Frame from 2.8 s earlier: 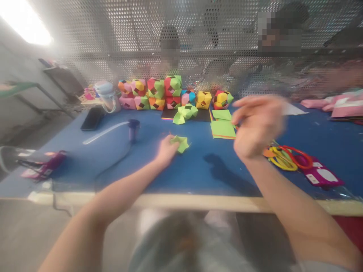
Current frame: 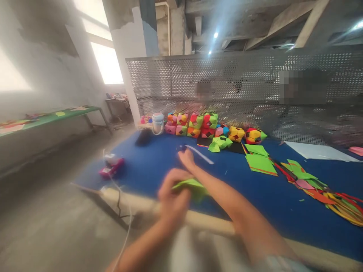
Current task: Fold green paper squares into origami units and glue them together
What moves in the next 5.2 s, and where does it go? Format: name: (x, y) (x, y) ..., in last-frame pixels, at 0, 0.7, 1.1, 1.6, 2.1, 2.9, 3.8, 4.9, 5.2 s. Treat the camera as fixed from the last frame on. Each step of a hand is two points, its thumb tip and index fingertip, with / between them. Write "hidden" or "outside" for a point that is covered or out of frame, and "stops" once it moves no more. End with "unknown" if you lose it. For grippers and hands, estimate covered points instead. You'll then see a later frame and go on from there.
green folded paper origami unit: (193, 188) (207, 155) (210, 162) (211, 166) (211, 167) (211, 167) (211, 167) stops
purple hot glue gun: (191, 152) (242, 156) (234, 164) (233, 166) (232, 169) (232, 168) (233, 169) (240, 160) (236, 162)
left hand: (188, 186)/(189, 182) (207, 156)/(205, 153) (208, 163)/(209, 161) (209, 166)/(211, 164) (208, 167)/(212, 166) (207, 166)/(211, 166) (208, 167)/(211, 167) (209, 169)/(212, 167) (212, 169)/(215, 166)

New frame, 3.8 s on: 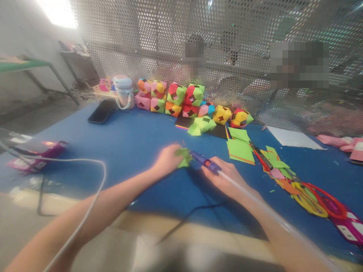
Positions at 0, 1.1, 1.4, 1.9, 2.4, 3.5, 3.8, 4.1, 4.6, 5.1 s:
green folded paper origami unit: (184, 157) (185, 157) (186, 158) (187, 159) (197, 171) (198, 170) (199, 171) stops
purple hot glue gun: (207, 164) (218, 152) (213, 151) stops
left hand: (180, 158)/(184, 157) (181, 159)/(186, 156) (184, 160)/(188, 157) (185, 161)/(189, 155) (198, 165)/(197, 163) (199, 165)/(197, 165) (198, 162)/(198, 165) (196, 161)/(196, 165) (200, 166)/(200, 169) (196, 163)/(196, 167)
right hand: (205, 168)/(207, 170) (210, 156)/(211, 159) (209, 154)/(211, 155) (208, 172)/(214, 180) (202, 166)/(205, 172) (201, 167)/(203, 167) (203, 166)/(202, 164) (204, 167)/(199, 165) (204, 167)/(204, 164) (200, 170)/(201, 161)

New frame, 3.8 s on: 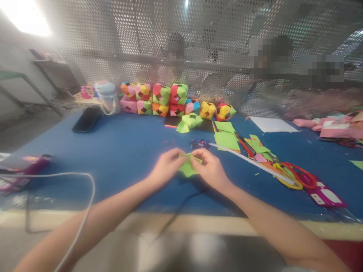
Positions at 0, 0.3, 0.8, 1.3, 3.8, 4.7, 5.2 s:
green folded paper origami unit: (188, 165) (187, 166) (189, 170) (188, 168) (181, 172) (178, 158) (177, 160)
right hand: (191, 160)/(191, 158) (192, 161)/(187, 160) (192, 161)/(192, 158) (188, 164)/(189, 156) (182, 169)/(184, 167) (181, 156)/(182, 151) (183, 157)/(182, 154)

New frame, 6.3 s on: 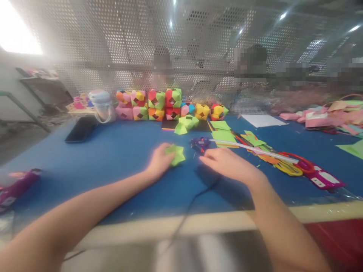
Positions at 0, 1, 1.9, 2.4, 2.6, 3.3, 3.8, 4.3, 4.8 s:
green folded paper origami unit: (176, 155) (175, 154) (173, 157) (173, 157) (173, 157) (176, 160) (183, 170) stops
purple hot glue gun: (200, 144) (195, 148) (192, 153) (192, 153) (192, 154) (195, 146) stops
left hand: (174, 155)/(175, 149) (174, 155)/(174, 150) (172, 158)/(173, 156) (171, 158)/(173, 156) (171, 159)/(173, 157) (176, 161)/(175, 156) (182, 167)/(183, 166) (181, 160)/(181, 164) (180, 161)/(181, 164)
right hand: (201, 158)/(209, 167) (188, 157)/(192, 160) (186, 159)/(192, 162) (188, 159)/(192, 162) (188, 159)/(190, 162) (198, 155)/(211, 163) (186, 161)/(186, 163) (187, 162)/(186, 162) (190, 161)/(183, 164)

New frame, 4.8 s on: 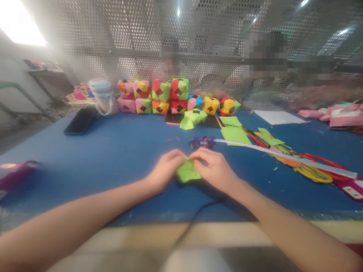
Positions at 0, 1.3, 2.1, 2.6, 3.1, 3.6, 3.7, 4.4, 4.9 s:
green folded paper origami unit: (188, 171) (189, 164) (186, 167) (181, 157) (177, 153) stops
purple hot glue gun: (203, 143) (203, 143) (203, 143) (204, 144) (205, 145) (198, 151) stops
left hand: (185, 159)/(186, 163) (183, 164)/(180, 160) (188, 159)/(187, 161) (181, 152)/(178, 153) (173, 151)/(175, 150) stops
right hand: (196, 160)/(189, 163) (194, 159)/(195, 163) (194, 158)/(191, 160) (202, 150)/(206, 153) (197, 151)/(198, 153) (195, 156)/(202, 157) stops

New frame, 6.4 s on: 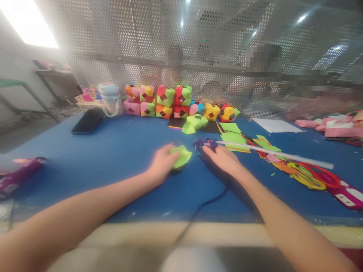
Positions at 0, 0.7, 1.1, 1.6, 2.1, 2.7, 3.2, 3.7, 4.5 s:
green folded paper origami unit: (181, 156) (188, 167) (188, 167) (188, 168) (188, 169) (190, 168) (189, 166) (186, 161) (188, 165)
left hand: (182, 154)/(180, 154) (190, 161)/(188, 162) (188, 159)/(187, 162) (188, 158)/(187, 162) (189, 160)/(188, 163) (190, 159)/(191, 162) (185, 161)/(183, 161) (185, 157)/(182, 159) (187, 163)/(182, 162)
right hand: (205, 147)/(208, 151) (191, 161)/(193, 162) (191, 162)/(192, 160) (193, 163)/(191, 164) (192, 162)/(192, 164) (195, 159)/(193, 163) (194, 160)/(193, 161) (192, 161)/(194, 165) (195, 160)/(194, 165)

